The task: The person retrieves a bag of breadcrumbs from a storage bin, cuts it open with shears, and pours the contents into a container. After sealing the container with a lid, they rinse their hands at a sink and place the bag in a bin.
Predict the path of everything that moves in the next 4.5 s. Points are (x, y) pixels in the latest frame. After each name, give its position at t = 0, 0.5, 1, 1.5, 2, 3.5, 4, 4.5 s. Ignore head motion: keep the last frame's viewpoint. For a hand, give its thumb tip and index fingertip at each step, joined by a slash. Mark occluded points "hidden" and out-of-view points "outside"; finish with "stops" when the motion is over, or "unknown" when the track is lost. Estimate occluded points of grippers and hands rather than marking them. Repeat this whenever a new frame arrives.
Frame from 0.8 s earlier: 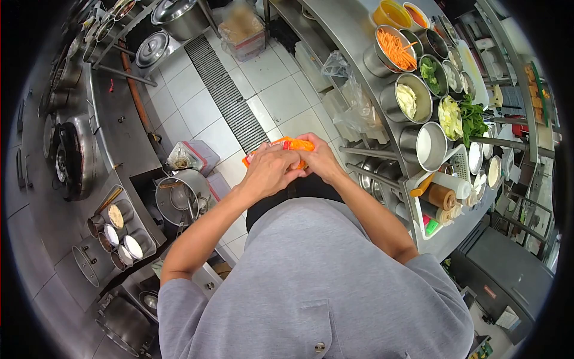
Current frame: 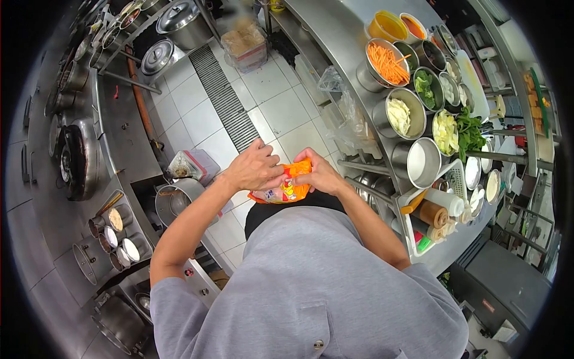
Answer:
orange plastic food bag: (285, 185) (286, 143) (294, 110) (312, 95) (311, 91) (313, 93) (296, 97) (295, 94)
translucent plastic storage drawer: hidden hidden (311, 80) (311, 80) (310, 80) (291, 95) (296, 94) (289, 97)
left hand: (282, 177)/(273, 171) (278, 157)/(276, 152) (261, 87)/(256, 93) (302, 80)/(300, 84) (307, 83)/(306, 83) (281, 105)/(280, 104) (283, 103)/(277, 105) (276, 108)/(274, 105)
right hand: (293, 181)/(298, 162) (298, 143)/(302, 133) (297, 118)/(305, 121) (306, 100)/(316, 105) (305, 96)/(317, 99) (308, 96)/(319, 99) (292, 108)/(302, 105) (299, 104)/(306, 102)

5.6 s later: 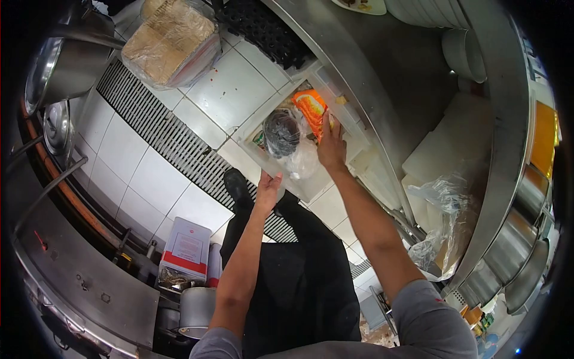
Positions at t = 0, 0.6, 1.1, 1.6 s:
translucent plastic storage drawer: (296, 139) (297, 137) (332, 102) hidden
left hand: (281, 172)/(273, 160) (264, 171)/(260, 164) (319, 104)/(319, 106) (315, 183)/(288, 150)
right hand: (322, 137)/(327, 113) (342, 138)/(362, 127) (343, 136)/(363, 128) (328, 160)/(326, 160)

